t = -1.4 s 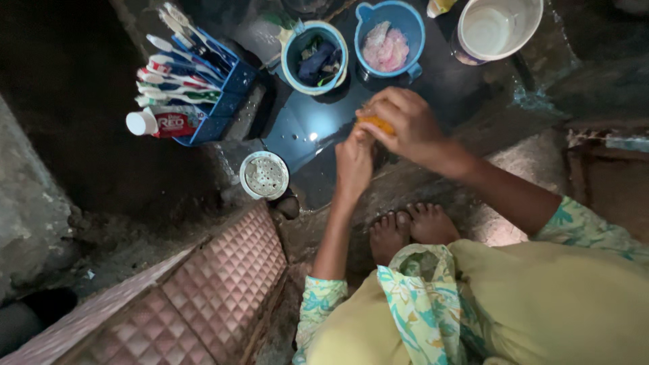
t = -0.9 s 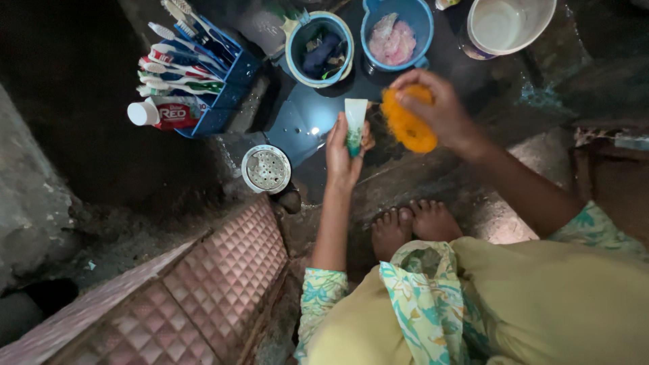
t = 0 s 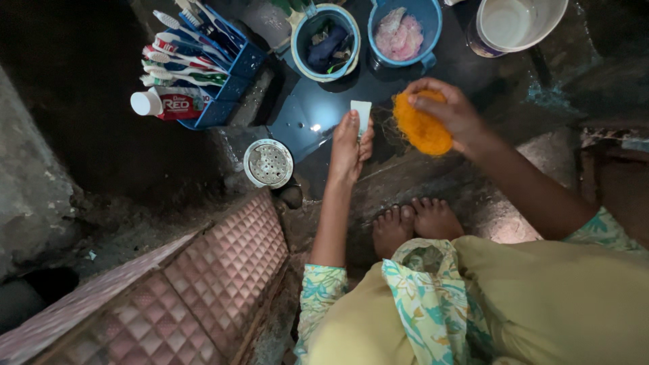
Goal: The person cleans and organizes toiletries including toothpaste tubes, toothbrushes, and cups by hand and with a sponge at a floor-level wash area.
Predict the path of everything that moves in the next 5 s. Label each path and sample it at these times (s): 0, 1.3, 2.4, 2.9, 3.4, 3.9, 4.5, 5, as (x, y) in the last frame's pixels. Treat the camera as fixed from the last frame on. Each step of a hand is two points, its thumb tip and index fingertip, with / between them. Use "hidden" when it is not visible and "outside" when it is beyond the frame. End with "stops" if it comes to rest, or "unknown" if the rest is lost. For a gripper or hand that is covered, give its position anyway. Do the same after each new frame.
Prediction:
small white tube with green cap: (360, 119) (380, 123) (375, 113) (374, 115) (364, 117) (343, 124) (358, 122) (370, 111)
orange mesh scrubber: (422, 123) (408, 137) (393, 120) (414, 105) (442, 115) (442, 115) (442, 115) (420, 112)
left hand: (353, 111)/(369, 122) (378, 136)/(383, 124) (353, 123)/(382, 116) (359, 114)/(380, 121) (358, 118)/(368, 133) (346, 132)/(347, 143) (368, 131)/(368, 126) (370, 123)/(377, 125)
right hand: (414, 100)/(412, 94) (391, 124)/(391, 103) (382, 133)/(381, 122) (406, 85)/(408, 77) (417, 170)/(402, 151) (420, 278)/(411, 272) (409, 159)/(406, 163) (415, 115)/(412, 100)

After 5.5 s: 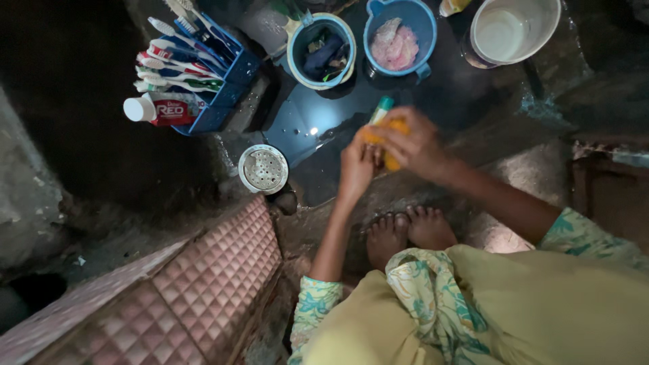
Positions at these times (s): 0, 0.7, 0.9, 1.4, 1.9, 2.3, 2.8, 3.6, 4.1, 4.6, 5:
small white tube with green cap: (380, 115) (391, 112) (383, 132) (372, 143) (376, 146) (375, 134) (378, 135) (368, 135) (366, 142) (372, 156) (396, 165)
orange mesh scrubber: (389, 140) (395, 146) (403, 141) (403, 142) (391, 149) (390, 151) (400, 124) (403, 153) stops
white tub with purple label: (512, 29) (512, 29) (512, 29) (512, 29) (512, 29) (512, 29) (512, 29) (512, 29) (512, 29) (503, 55) (413, 78)
left hand: (373, 139)/(376, 125) (372, 148)/(375, 138) (378, 146)/(377, 141) (364, 138)/(378, 127) (378, 144)/(381, 129) (382, 151)/(374, 125) (379, 153)/(380, 130) (371, 131)/(371, 126) (347, 118)/(370, 137) (354, 118)/(374, 120) (362, 117)/(384, 123)
right hand: (383, 140)/(371, 125) (389, 138)/(378, 122) (395, 120)/(387, 105) (395, 134)/(383, 120) (383, 142)/(369, 127) (385, 144)/(368, 132) (395, 123)/(381, 109) (393, 143)/(388, 140) (523, 57)/(508, 64) (491, 85)/(493, 58) (418, 125)/(418, 101)

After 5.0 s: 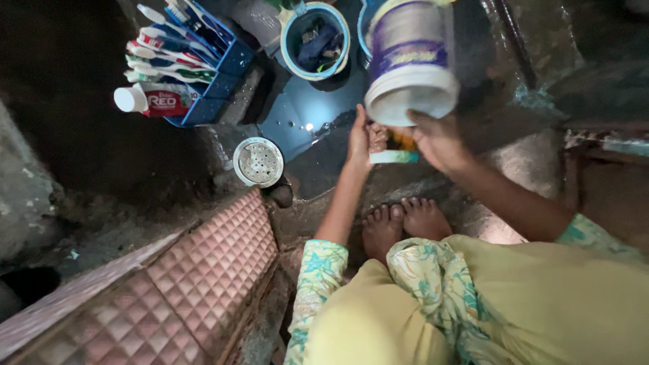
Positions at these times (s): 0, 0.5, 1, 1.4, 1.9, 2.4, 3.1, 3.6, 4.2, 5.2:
small white tube with green cap: (392, 157) (377, 153) (383, 147) (380, 144) (377, 141) (374, 149) (374, 151) (385, 143) (380, 145) (370, 157)
white tub with purple label: (411, 61) (397, 74) (392, 77) (384, 62) (398, 55) (390, 60) (402, 57) (388, 63) (412, 60) (477, 105)
left hand: (358, 108)/(380, 115) (378, 127)/(373, 119) (380, 152)/(379, 133) (361, 125)/(391, 131) (368, 112)/(383, 126) (365, 116)/(370, 113) (367, 113)/(379, 131) (372, 116)/(385, 113) (371, 121)/(389, 138) (356, 124)/(354, 124)
right hand: (414, 115)/(414, 91) (407, 120)/(408, 100) (406, 125)/(420, 88) (395, 119)/(427, 65) (408, 103)/(426, 68) (401, 107)/(428, 68) (406, 98)/(409, 81) (402, 111)/(412, 79) (417, 107)/(421, 92) (407, 221)/(406, 209)

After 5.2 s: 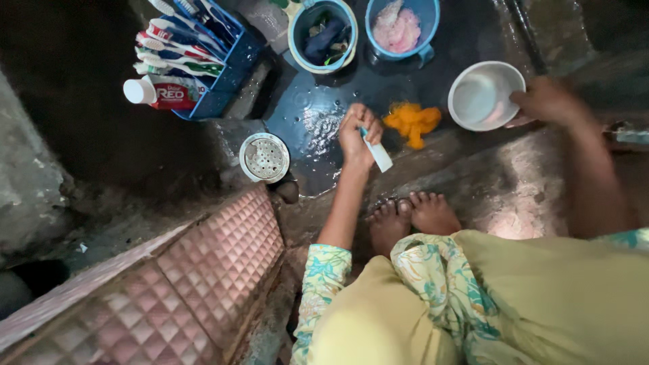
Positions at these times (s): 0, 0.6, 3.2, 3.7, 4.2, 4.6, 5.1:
white tub with purple label: (486, 96) (480, 104) (503, 52) (520, 41) (544, 26) stops
stained white bucket: hidden hidden hidden (476, 73) (388, 129) (388, 125) (386, 123)
left hand: (362, 117)/(359, 116) (367, 120)/(359, 121) (446, 94)/(432, 87) (385, 108)/(395, 106) (344, 140)/(354, 138) (339, 137)/(350, 134) (334, 134)/(345, 131)
right hand: (413, 215)/(412, 203) (402, 147)/(402, 127) unknown

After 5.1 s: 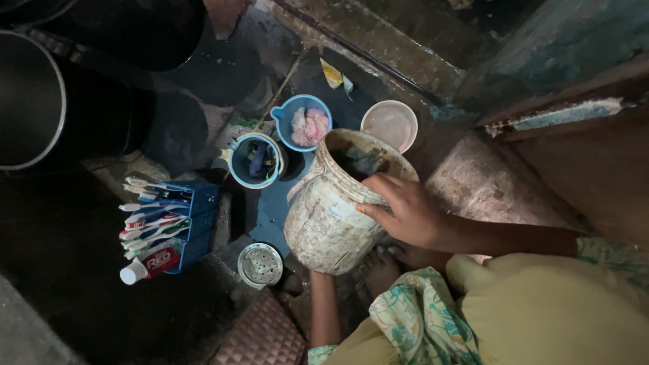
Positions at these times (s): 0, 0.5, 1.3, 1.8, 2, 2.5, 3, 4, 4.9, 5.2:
stained white bucket: (345, 201) (340, 199) (334, 200) (356, 120) (375, 47) (438, 12) (452, 22) (448, 35) stops
pink mesh loofah: (309, 127) (309, 127) (309, 127) (309, 127) (309, 127) (309, 127) (309, 127) (302, 133) (332, 96) (338, 94)
blue plastic mug with spout: (303, 123) (303, 123) (303, 123) (303, 123) (303, 123) (303, 123) (303, 123) (303, 123) (301, 139) (303, 139)
left hand: (314, 219)/(323, 210) (308, 221)/(316, 212) (302, 217)/(310, 208) (304, 191)/(313, 178) (305, 184)/(313, 172) (323, 184)/(325, 175) (330, 179)/(329, 171) (335, 154)/(326, 145) (337, 162)/(329, 158) (338, 161)/(329, 158)
right hand: (361, 208)/(364, 189) (359, 202)/(361, 183) (354, 208)/(355, 178) (359, 147)/(352, 104) (385, 65)/(385, 7) (399, 255)/(387, 235) (414, 264)/(404, 246) (418, 254)/(410, 243) stops

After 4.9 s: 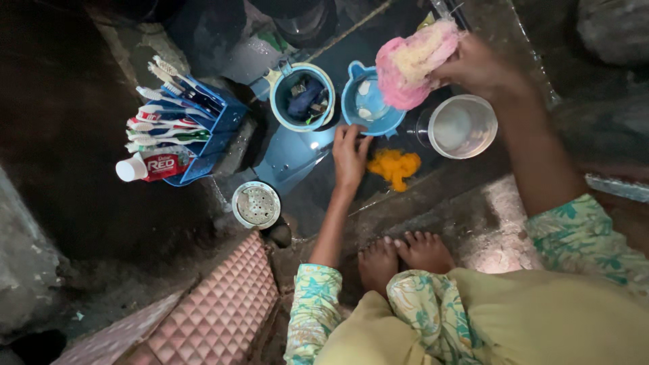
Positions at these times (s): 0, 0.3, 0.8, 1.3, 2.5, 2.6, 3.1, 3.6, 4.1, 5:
pink mesh loofah: (416, 65) (423, 65) (465, 55) (488, 37) stops
blue plastic mug with spout: (372, 100) (374, 101) (381, 103) (383, 109) (391, 105) (388, 106) (360, 106) (368, 119) (385, 130) (399, 132)
small white soap pieces: (365, 113) (365, 113) (365, 113) hidden hidden hidden (395, 129) hidden hidden (371, 141)
left hand: (370, 137)/(364, 130) (371, 137)/(364, 129) (360, 124)/(342, 115) (364, 133)/(354, 128) (372, 147)/(365, 144) (372, 147)/(365, 145) (364, 138)/(347, 143) (357, 143)/(342, 142) (362, 151)/(351, 150) (374, 150)/(362, 151)

